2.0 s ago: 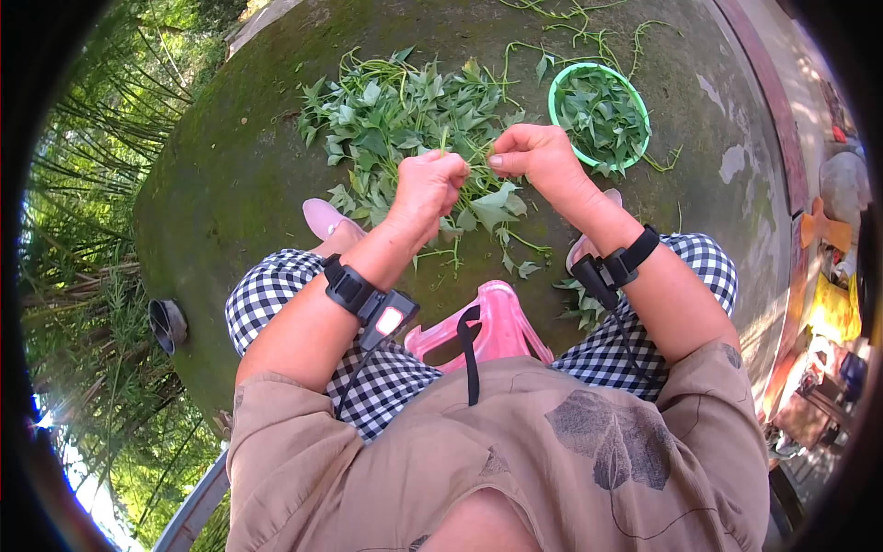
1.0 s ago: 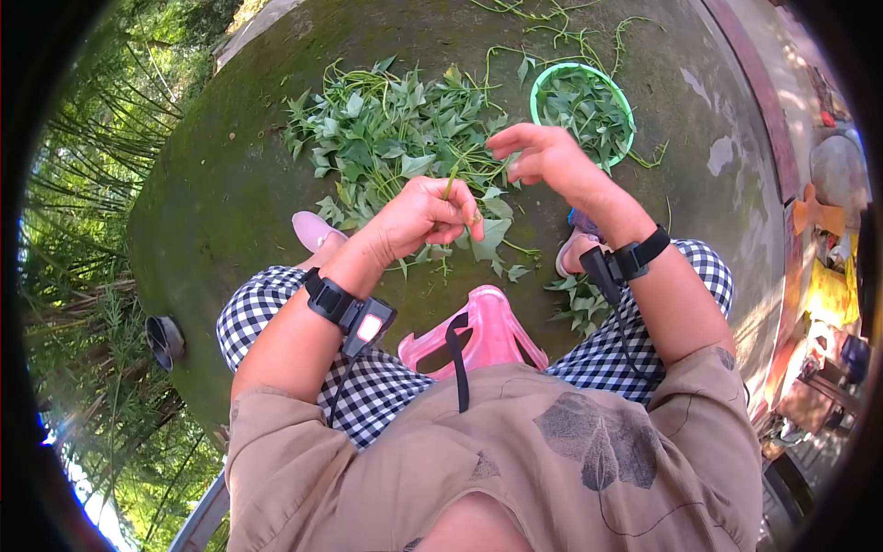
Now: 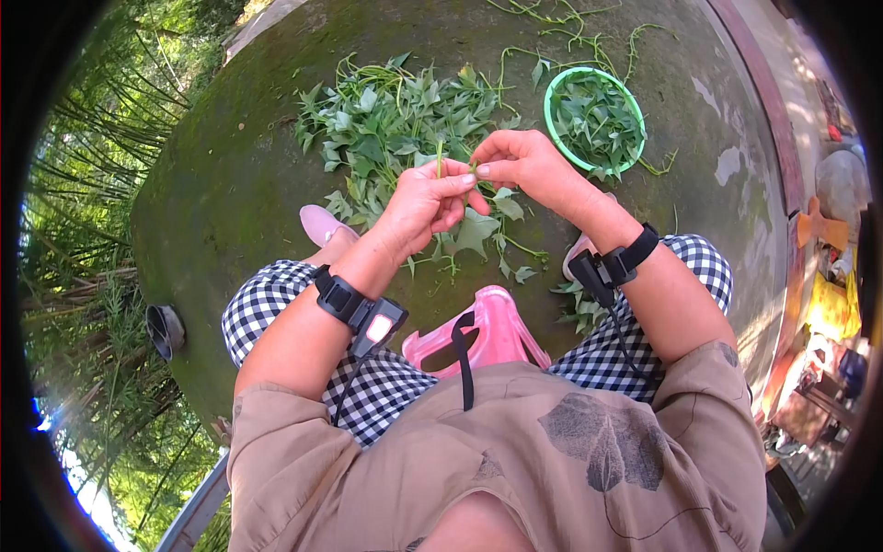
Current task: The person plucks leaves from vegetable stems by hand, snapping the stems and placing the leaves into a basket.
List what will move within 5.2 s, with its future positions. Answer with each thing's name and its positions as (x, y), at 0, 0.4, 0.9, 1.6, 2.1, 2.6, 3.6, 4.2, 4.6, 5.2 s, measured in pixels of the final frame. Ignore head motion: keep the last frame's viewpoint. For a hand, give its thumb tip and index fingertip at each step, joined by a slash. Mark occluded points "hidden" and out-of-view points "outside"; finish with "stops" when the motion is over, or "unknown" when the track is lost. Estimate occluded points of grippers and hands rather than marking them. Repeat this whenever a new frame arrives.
short green stalk with leaf: (441, 174) (448, 172) (457, 176) (454, 174) (408, 152) (421, 155) (445, 188) (511, 161) (508, 152) (522, 150)
left hand: (469, 175)/(471, 175) (476, 190)/(477, 172) (485, 197)/(487, 179) (481, 177)/(479, 181) (408, 125)/(407, 129) (429, 139)/(424, 136) (465, 167)/(481, 170) (513, 175)/(520, 188) (501, 162)/(509, 172) (500, 166)/(508, 172)
right hand: (484, 171)/(479, 162) (479, 186)/(474, 168) (525, 132)/(529, 129) (493, 188)/(495, 181) (531, 265)/(525, 263) (527, 216)/(511, 201) (607, 111)/(611, 99) (534, 114)/(524, 116) (518, 114)/(519, 128) (536, 132)/(543, 143)

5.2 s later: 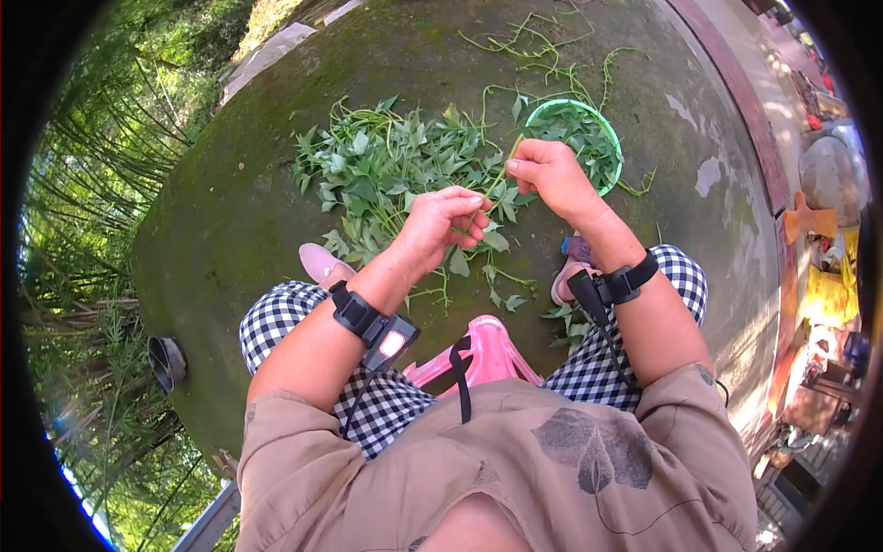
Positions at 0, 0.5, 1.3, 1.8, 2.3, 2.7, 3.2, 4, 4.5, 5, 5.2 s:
short green stalk with leaf: (497, 184) (462, 197) (411, 145) (432, 151) (398, 132) (431, 147) (433, 158) (457, 166) (443, 169) (361, 132) (377, 171)
left hand: (478, 199)/(486, 204) (463, 165)/(459, 163) (360, 104)/(358, 107) (390, 107)/(389, 111) (361, 102)/(359, 106) (390, 115)/(386, 114) (409, 143)/(409, 135) (450, 171)/(447, 170) (422, 143)/(423, 145) (322, 108)/(331, 106) (359, 129)/(370, 121)
right hand: (508, 167)/(515, 175) (468, 193)/(473, 195) (475, 191)/(479, 197) (495, 207)/(497, 211) (496, 317)/(483, 278) (471, 175)/(470, 149) (454, 168)/(454, 168) (472, 161)/(477, 157) (459, 176)/(468, 169) (484, 193)/(488, 188) (487, 197)/(491, 190)

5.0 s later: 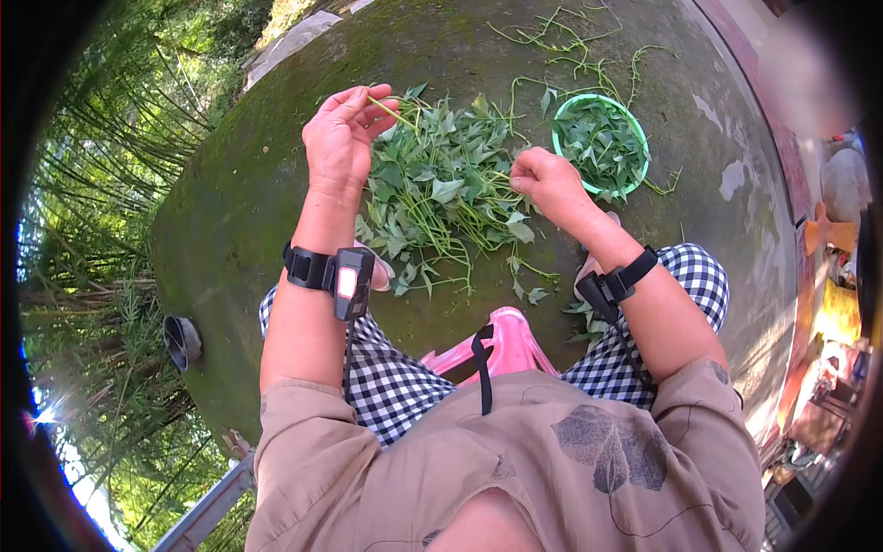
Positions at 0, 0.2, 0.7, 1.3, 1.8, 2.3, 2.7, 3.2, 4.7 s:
short green stalk with leaf: (396, 115) (411, 153) (495, 177) (490, 177) (487, 178) (540, 145) (545, 152) (509, 173) (503, 183)
left hand: (357, 89)/(366, 88) (395, 111)/(405, 103) (488, 170)/(488, 176) (485, 166)/(483, 174) (482, 165)/(479, 174) (477, 218)/(475, 224) (471, 271)/(480, 262) (505, 188)/(502, 191) (497, 172)/(499, 172)
right hand: (516, 182)/(520, 177) (519, 185)/(523, 178) (511, 182)/(511, 176) (498, 180)/(497, 173) (494, 180)/(496, 175) (562, 109)/(559, 113) (554, 122)/(551, 124) (521, 140)/(520, 138) (514, 181)/(518, 176)

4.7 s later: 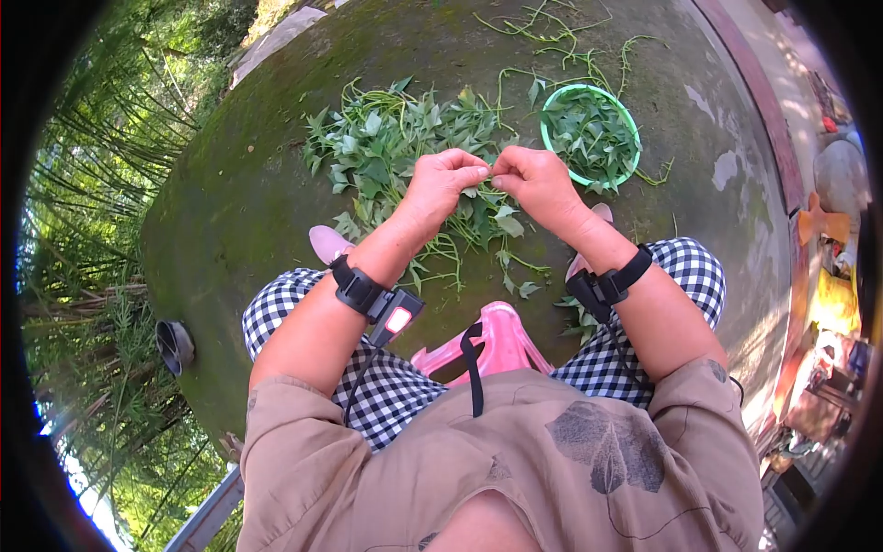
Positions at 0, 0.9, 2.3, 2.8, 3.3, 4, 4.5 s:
short green stalk with leaf: (488, 179) (488, 203) hidden hidden hidden hidden hidden
left hand: (482, 168)/(484, 168) (480, 164)/(498, 168) (388, 148)/(407, 151) (386, 149)/(407, 153) (394, 152)/(412, 155) (348, 146)/(368, 145) (312, 146)/(330, 139)
right hand: (499, 176)/(504, 172) (492, 210)/(492, 192) (553, 146)/(569, 128) (562, 117)/(578, 113) (572, 101)/(576, 101) (585, 146)/(589, 143) (435, 217)/(438, 218)

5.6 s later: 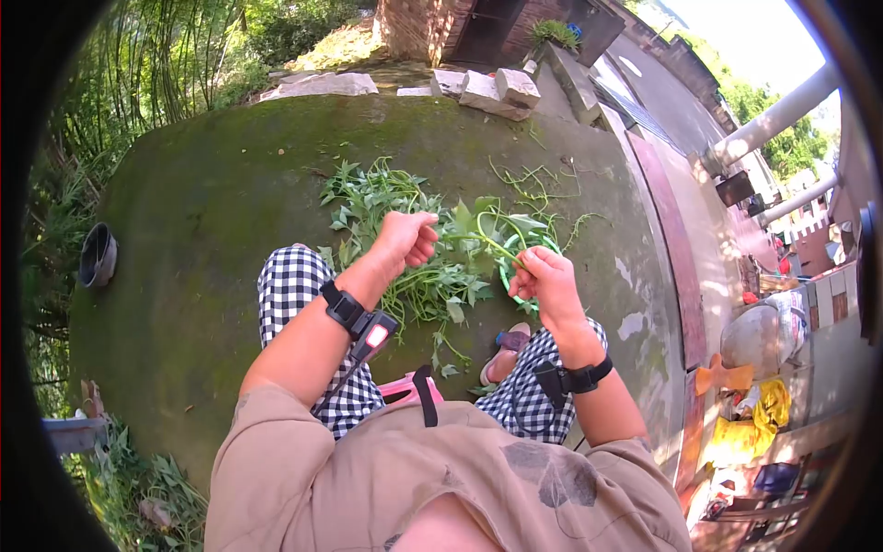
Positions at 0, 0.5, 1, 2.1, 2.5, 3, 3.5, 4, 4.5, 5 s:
long branching leafy vine: (490, 237) (450, 226) (513, 157) (496, 168) (486, 151) (483, 154) (478, 150) (481, 152) (476, 162) (492, 203)
left hand: (433, 218)/(432, 237) (429, 229)/(431, 229) (448, 155)/(450, 154) (465, 165)/(464, 179) (470, 180)/(466, 190) (466, 177)/(473, 186) (468, 172)/(475, 180) (474, 166)/(479, 174) (427, 155)/(430, 159) (483, 198)/(483, 199)
right hand: (526, 253)/(519, 265) (450, 300)/(457, 301) (469, 273)/(464, 247) (531, 239)/(519, 222) (529, 213)/(521, 213) (478, 218)/(466, 229) (477, 210)/(463, 222) (480, 210)/(467, 216) (522, 195)/(514, 200) (502, 204)/(501, 210)

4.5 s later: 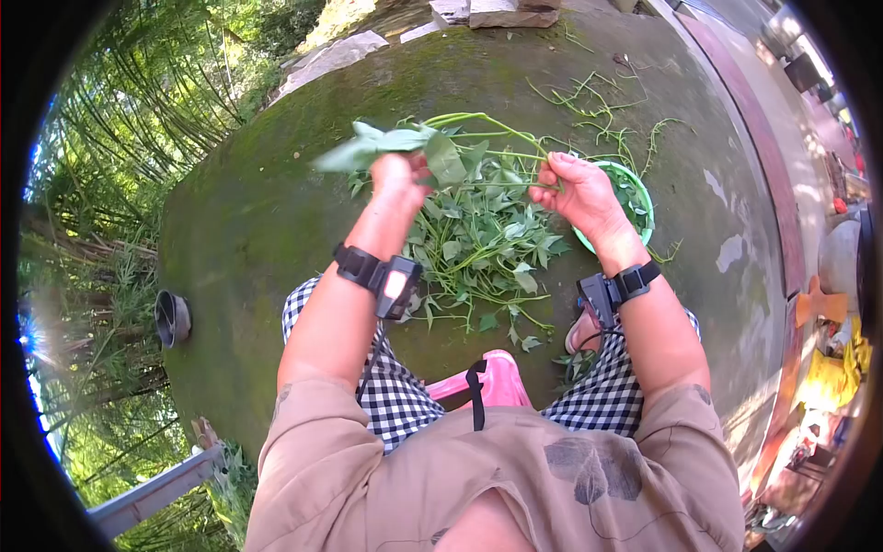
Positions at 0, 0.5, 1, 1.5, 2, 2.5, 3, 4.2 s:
long branching leafy vine: (476, 124) (515, 178) (519, 215) (521, 226) (524, 191) (524, 203) (512, 240) (501, 207)
left hand: (411, 136)/(420, 136) (500, 176)/(502, 175) (511, 196)/(511, 192) (493, 181)/(498, 187) (432, 139)/(441, 137) (361, 105)/(375, 104) (513, 221)/(512, 227) (466, 164)/(473, 171)
right hand: (555, 157)/(546, 166) (530, 176)/(531, 185) (518, 189)/(525, 194) (505, 192)/(516, 198) (542, 190)/(549, 194) (565, 210)/(570, 203) (540, 198)/(540, 186) (514, 208)/(522, 205)

